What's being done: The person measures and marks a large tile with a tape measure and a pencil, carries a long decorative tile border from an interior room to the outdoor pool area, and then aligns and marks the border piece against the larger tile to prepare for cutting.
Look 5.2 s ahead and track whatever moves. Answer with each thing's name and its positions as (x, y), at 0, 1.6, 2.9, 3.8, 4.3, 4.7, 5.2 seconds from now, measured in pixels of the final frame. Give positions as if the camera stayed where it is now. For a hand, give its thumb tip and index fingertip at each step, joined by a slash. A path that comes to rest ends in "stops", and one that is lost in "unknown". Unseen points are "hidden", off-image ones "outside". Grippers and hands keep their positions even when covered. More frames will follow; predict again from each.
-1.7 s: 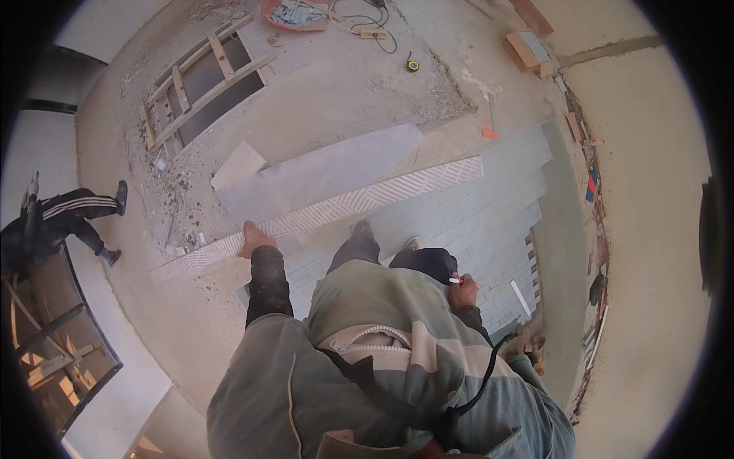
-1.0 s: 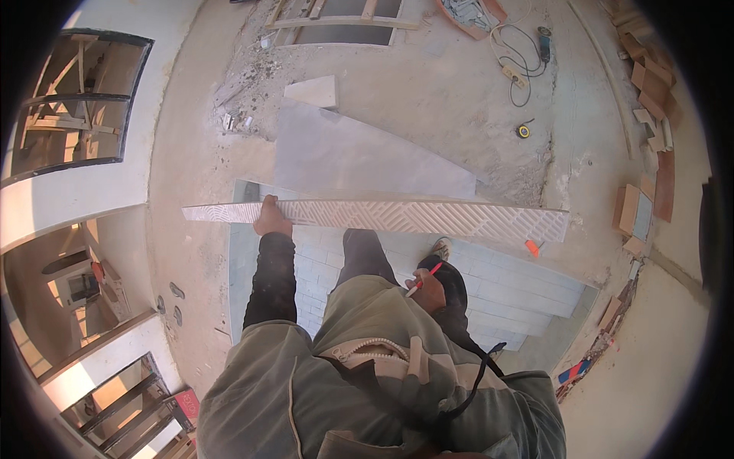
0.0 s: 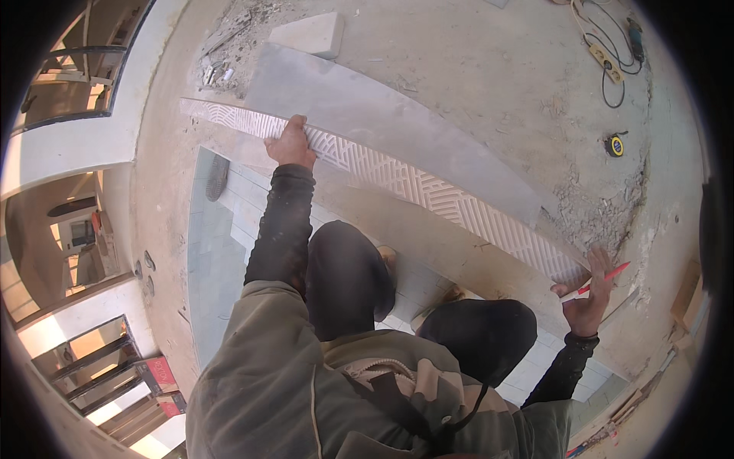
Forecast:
long patterned tile border strip: (373, 168) (381, 125) (401, 142) (362, 112) stops
red and white marker pen: (603, 278) (528, 241) (541, 245) (540, 399) (678, 225) hidden hidden
left hand: (301, 118)/(282, 125) (359, 96)/(320, 96) (353, 89)/(316, 96) (338, 280)/(331, 265) (332, 385)/(331, 339) outside/(353, 436) outside
right hand: (560, 281)/(591, 255) (504, 245)/(521, 225) (521, 231)/(536, 229) (534, 384)/(537, 391) (670, 226)/(669, 221) unknown

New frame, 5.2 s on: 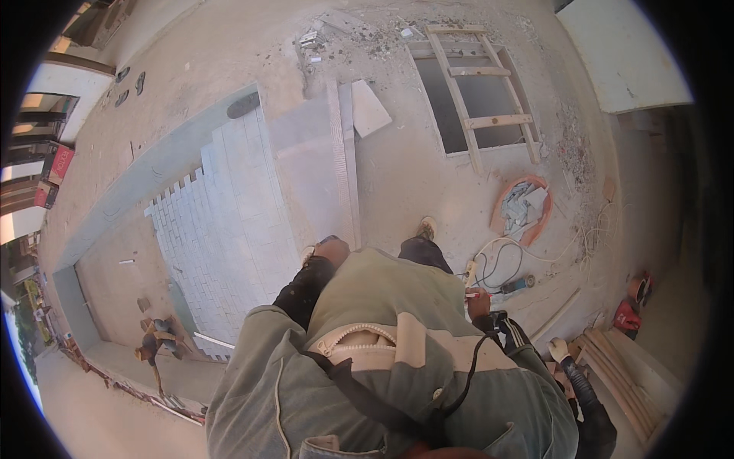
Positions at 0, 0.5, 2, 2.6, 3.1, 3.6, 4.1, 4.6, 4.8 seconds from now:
long patterned tile border strip: (341, 161) (341, 161) (336, 174) (335, 191) (336, 190) (336, 190) (337, 181) (337, 168) (338, 168)
red and white marker pen: (471, 295) (480, 191) (325, 74) (328, 75) (331, 74) (331, 75) (334, 75) stops
left hand: (355, 255)/(349, 255) (409, 203)/(401, 207) (344, 171)/(326, 181) (347, 187)/(334, 196) (348, 188)/(336, 194) (348, 187)/(337, 194) (346, 191)/(336, 197) stops
right hand: (468, 289)/(472, 289) (472, 198)/(472, 193) (324, 79)/(323, 76) (327, 81)/(324, 77) (330, 79)/(326, 75) (330, 78)/(326, 75) (332, 79)/(328, 76) (338, 80)/(333, 79) (339, 79)/(334, 79)

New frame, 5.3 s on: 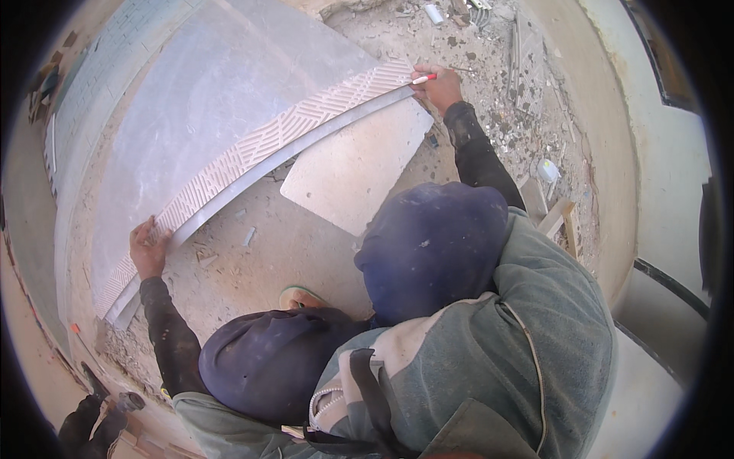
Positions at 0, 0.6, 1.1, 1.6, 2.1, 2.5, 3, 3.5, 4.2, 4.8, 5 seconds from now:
long patterned tile border strip: (227, 168) (215, 177) (218, 173) (204, 186) (182, 200) (182, 203) (183, 202) (212, 184) (212, 182) (213, 185) (222, 175)
red and white marker pen: (423, 78) (425, 78) (425, 77) (431, 75) (429, 67) (428, 67) (430, 66) (431, 75) (432, 76) (400, 125) (366, 138)
left hand: (166, 233)/(151, 216) (171, 240)/(151, 217) (170, 241)/(150, 216) (170, 239)/(151, 219) (175, 232)/(156, 215) (176, 234)/(156, 217) (177, 234)/(156, 217) (187, 212)/(181, 184) (319, 147)/(323, 130) (308, 142)/(318, 128) (296, 146)/(319, 121)
right hand: (417, 78)/(414, 69) (414, 75)/(414, 70) (416, 77)/(415, 69) (421, 73)/(421, 67) (421, 67)/(423, 60) (421, 66)/(422, 60) (422, 66)/(423, 60) (419, 74)/(421, 67) (417, 73)/(419, 67) (399, 123)/(389, 117) (368, 140)/(367, 135)

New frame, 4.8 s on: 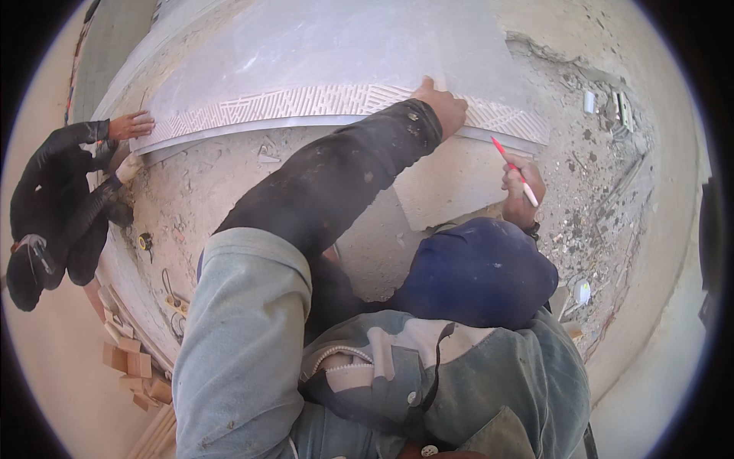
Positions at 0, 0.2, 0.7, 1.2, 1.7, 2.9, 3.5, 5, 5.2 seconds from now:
long patterned tile border strip: (327, 101) (342, 99) (341, 98) (351, 96) (349, 96) (342, 98) (343, 100) (310, 101) (309, 101)
red and white marker pen: (514, 171) (480, 160) (495, 153) (565, 170) (530, 161) (485, 105) (433, 135) (259, 138) (234, 140)
left hand: (432, 126)/(447, 122) (420, 122)/(452, 117) (418, 116)/(457, 117) (426, 115)/(455, 116) (416, 121)/(455, 117) (465, 118)/(461, 108) (443, 141)/(440, 131) (269, 136)/(260, 138) (242, 139)/(234, 140)
right hand: (515, 168)/(510, 158) (481, 163)/(482, 158) (492, 155)/(495, 148) (559, 170)/(563, 165) (524, 161)/(530, 156) (510, 148)/(502, 130) (512, 147)/(502, 131) (524, 145)/(509, 127) (525, 143)/(512, 127)

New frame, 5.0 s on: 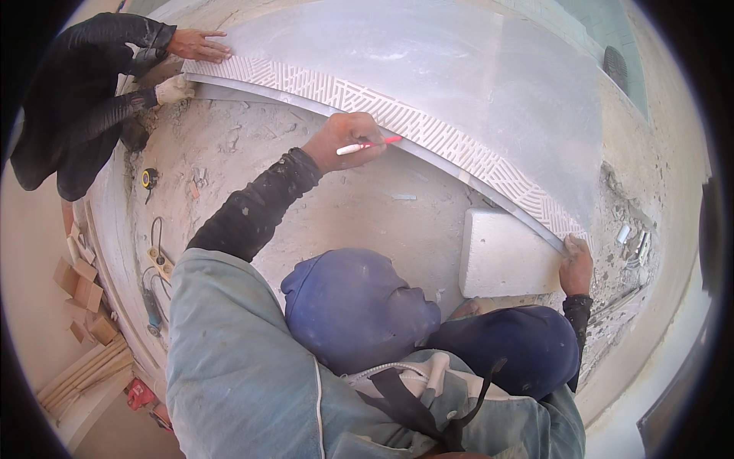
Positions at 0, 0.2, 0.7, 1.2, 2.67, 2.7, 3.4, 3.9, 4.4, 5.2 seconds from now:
long patterned tile border strip: (407, 120) (401, 118) (396, 110) (389, 108) (386, 103) (388, 104) (403, 115) (419, 126) (432, 134) (432, 135)
red and white marker pen: (369, 145) (333, 127) (243, 97) (173, 97) (232, 102) (236, 102) (368, 148) (444, 202) (474, 199) (373, 183)
left hand: (381, 149)/(371, 145) (343, 131)/(334, 128) (257, 99)/(253, 96) (181, 86)/(178, 85) (239, 93)/(238, 88) (243, 94)/(242, 89) (371, 144)/(373, 135) (459, 208)/(464, 199) (485, 210)/(491, 201) (387, 188)/(389, 182)
right hand: (573, 258)/(568, 239) (573, 256)/(569, 238) (571, 248)/(571, 239) (576, 258)/(575, 247) (570, 253)/(571, 238) (570, 253)/(571, 238) (567, 254)/(568, 238) (565, 255)/(567, 238) (564, 251)/(565, 239) (554, 237)/(567, 220)

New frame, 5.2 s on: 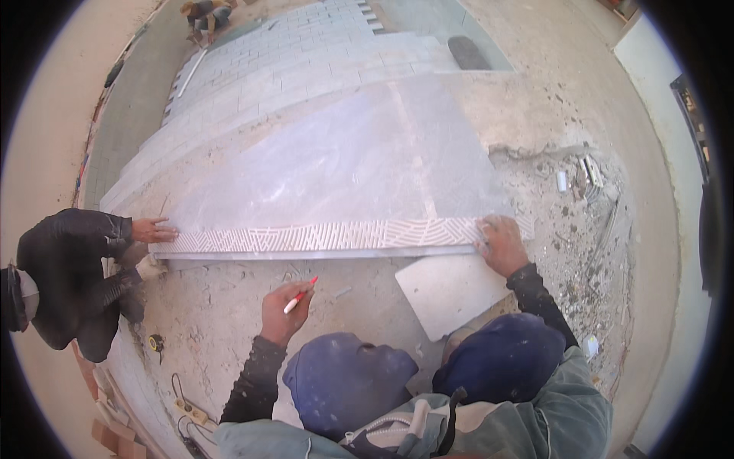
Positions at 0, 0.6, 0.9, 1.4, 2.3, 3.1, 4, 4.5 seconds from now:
long patterned tile border strip: (333, 236) (286, 235) (288, 236) (351, 254) (479, 126) (571, 144) (560, 142) (560, 142)
red and white marker pen: (300, 295) (260, 329) (257, 298) (278, 270) (339, 228) (175, 385) (181, 370) hidden
left hand: (312, 293)/(311, 288) (272, 327)/(270, 323) (260, 292)/(271, 294) (267, 259)/(280, 263) (340, 212)/(353, 224) (177, 377)/(186, 378) (177, 354)/(178, 358) (175, 354)/(171, 356)
right hand: (480, 245)/(482, 223) (471, 243)/(476, 214) (479, 254)/(483, 218) (493, 289)/(504, 260) (540, 317)/(557, 303) (552, 274)/(568, 275) (546, 266)/(565, 257) (543, 256)/(561, 245)

